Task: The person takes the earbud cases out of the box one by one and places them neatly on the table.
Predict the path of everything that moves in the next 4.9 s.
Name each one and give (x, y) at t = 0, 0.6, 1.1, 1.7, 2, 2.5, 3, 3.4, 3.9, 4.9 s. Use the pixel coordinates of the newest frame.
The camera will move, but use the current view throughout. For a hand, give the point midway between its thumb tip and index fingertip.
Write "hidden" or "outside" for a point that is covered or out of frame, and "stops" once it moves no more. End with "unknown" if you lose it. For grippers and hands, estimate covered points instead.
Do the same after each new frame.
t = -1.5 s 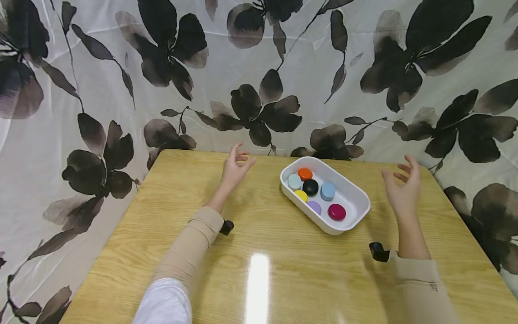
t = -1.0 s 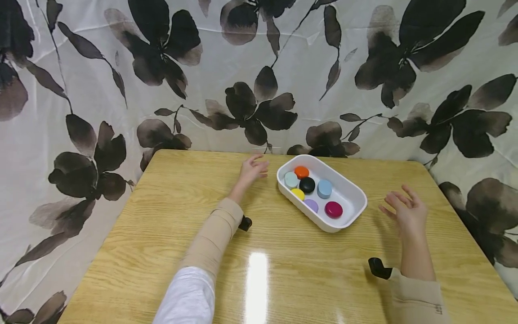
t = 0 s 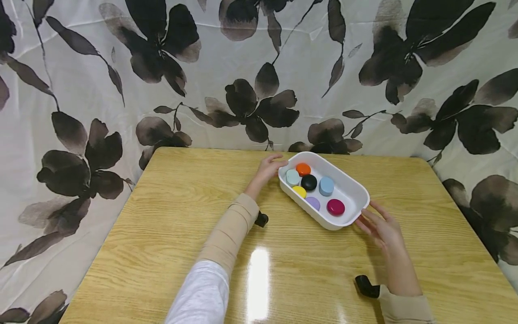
white plastic box: (324, 190) (324, 194) (326, 198) (328, 201) (330, 205) (334, 214) (342, 224) (345, 227) stops
black earbud case: (309, 183) (308, 188) (309, 193) (308, 200) (308, 205) (311, 215) (317, 225) stops
light blue earbud case: (326, 185) (325, 188) (326, 191) (324, 194) (323, 198) (325, 206) (332, 215) stops
pale mint earbud case: (293, 177) (291, 184) (291, 193) (292, 203) (293, 211) (297, 223) (302, 234) stops
orange earbud case: (303, 169) (299, 174) (297, 180) (293, 188) (292, 195) (294, 206) (298, 214) stops
yellow earbud case: (299, 191) (300, 198) (304, 206) (308, 215) (310, 221) (315, 234) (322, 245) (325, 249) stops
lavender earbud case: (312, 202) (315, 208) (321, 213) (327, 219) (329, 223) (335, 234) (343, 245) (346, 250) stops
magenta earbud case: (336, 207) (339, 209) (343, 210) (344, 209) (346, 211) (349, 219) (357, 228) (358, 233) stops
left hand: (291, 158) (291, 166) (290, 177) (291, 189) (290, 197) (293, 210) (299, 221) (301, 224) (300, 224) (318, 224)
right hand: (374, 205) (375, 205) (379, 203) (380, 197) (379, 197) (382, 202) (389, 211) (393, 214) (394, 218) (393, 223)

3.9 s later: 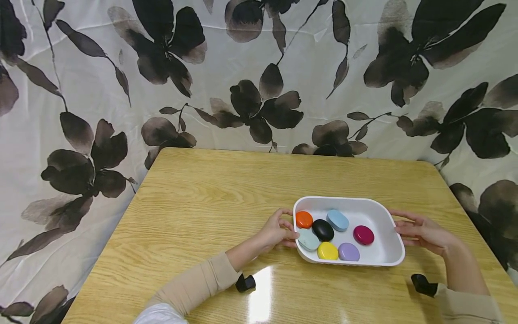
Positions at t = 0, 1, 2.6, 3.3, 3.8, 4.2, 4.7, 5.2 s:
black earbud case: (323, 230) (323, 230) (324, 213) (279, 192) stops
left hand: (303, 226) (322, 226) (337, 218) (294, 193) (292, 193) (293, 193) (328, 193) (352, 223)

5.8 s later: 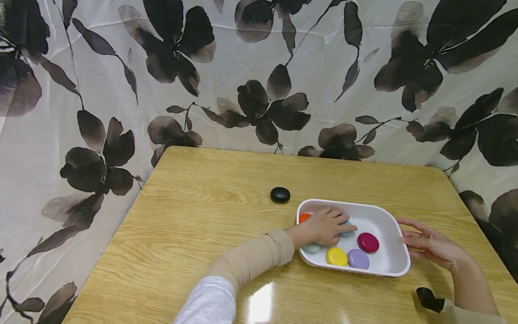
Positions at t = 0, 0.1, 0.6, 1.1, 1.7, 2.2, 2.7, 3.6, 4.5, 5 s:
light blue earbud case: (345, 228) (345, 228) (343, 225) (312, 193) (262, 188) (259, 191) stops
pale mint earbud case: (311, 247) (311, 247) (311, 247) (311, 247) (311, 247) (311, 247) (311, 247) (311, 247) (319, 238) (322, 211)
left hand: (356, 234) (356, 234) (356, 230) (325, 196) (275, 189) (272, 192) (287, 188) (330, 244) (330, 244) (332, 215)

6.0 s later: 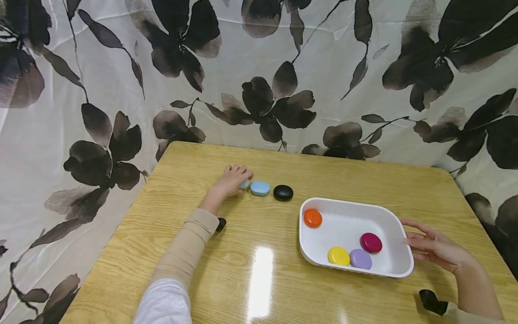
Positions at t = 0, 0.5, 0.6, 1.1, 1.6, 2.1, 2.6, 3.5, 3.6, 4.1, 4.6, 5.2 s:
orange earbud case: (312, 218) (312, 218) (312, 218) (312, 218) (312, 218) hidden hidden (319, 215) (319, 215) (318, 200) (258, 170) (224, 178)
left hand: (254, 186) (250, 190) (250, 189) (261, 182) (315, 196) (340, 218) (339, 226) (333, 232) (334, 232) (336, 211) (272, 174) (234, 176)

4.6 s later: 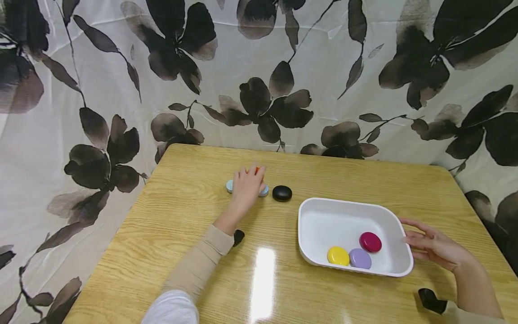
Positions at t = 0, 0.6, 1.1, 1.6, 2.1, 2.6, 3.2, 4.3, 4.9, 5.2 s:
orange earbud case: (256, 171) (222, 179) (220, 183) (218, 184) stops
yellow earbud case: (338, 256) (338, 256) (338, 256) (338, 256) (338, 256) (338, 256) (340, 260) (326, 217) (282, 206) (281, 212)
left hand: (270, 175) (233, 177) (230, 182) (235, 178) (293, 189) (346, 245) (351, 263) (337, 224) (297, 208) (294, 213)

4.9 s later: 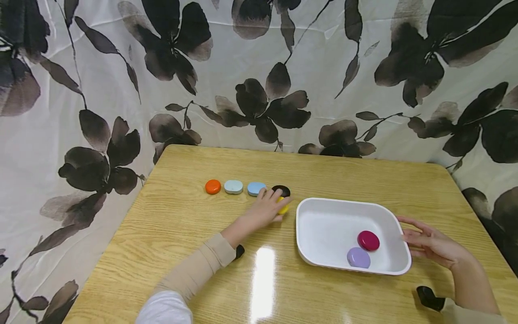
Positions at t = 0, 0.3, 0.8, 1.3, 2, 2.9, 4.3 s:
lavender earbud case: (359, 257) (359, 257) (359, 257) (359, 257) (359, 257) (361, 258) (263, 207)
left hand: (295, 208) (292, 214) (292, 216) (311, 208) (362, 244) (373, 267) (276, 210)

